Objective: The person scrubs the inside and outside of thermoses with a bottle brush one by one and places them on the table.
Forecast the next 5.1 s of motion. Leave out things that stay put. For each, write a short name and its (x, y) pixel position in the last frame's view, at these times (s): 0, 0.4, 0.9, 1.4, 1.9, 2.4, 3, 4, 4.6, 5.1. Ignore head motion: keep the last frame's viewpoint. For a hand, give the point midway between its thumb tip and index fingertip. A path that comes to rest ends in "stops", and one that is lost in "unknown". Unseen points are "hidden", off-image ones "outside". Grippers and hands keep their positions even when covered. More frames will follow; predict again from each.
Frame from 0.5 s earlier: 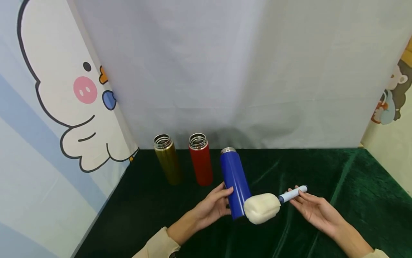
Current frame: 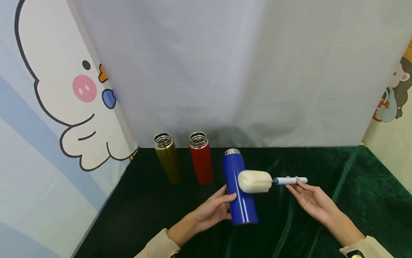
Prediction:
blue thermos: (239, 188) (241, 189) (236, 179) (243, 192) (240, 191) (233, 182) (241, 196) (235, 187) (239, 190) (233, 178)
sponge bottle brush: (269, 181) (268, 168) (275, 207) (267, 171) (273, 167) (273, 201) (268, 165) (273, 192) (271, 169) (278, 207)
left hand: (231, 183) (230, 182) (227, 175) (234, 186) (231, 181) (226, 176) (234, 188) (230, 180) (231, 182) (226, 174)
right hand: (289, 174) (287, 169) (293, 185) (287, 170) (292, 174) (291, 185) (288, 168) (290, 176) (291, 170) (289, 181)

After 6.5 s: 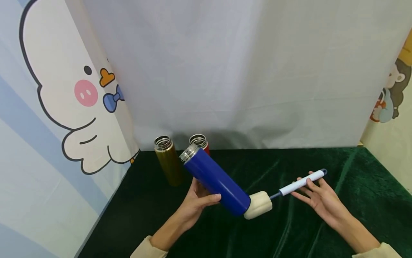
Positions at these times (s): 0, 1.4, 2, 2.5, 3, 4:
blue thermos: (216, 181) (221, 184) (227, 181) (224, 187) (227, 185) (233, 173)
sponge bottle brush: (282, 193) (283, 198) (264, 205) (273, 202) (271, 205) (285, 196)
left hand: (208, 175) (215, 179) (221, 177) (218, 180) (221, 181) (229, 172)
right hand: (300, 171) (301, 169) (284, 177) (290, 178) (289, 178) (288, 162)

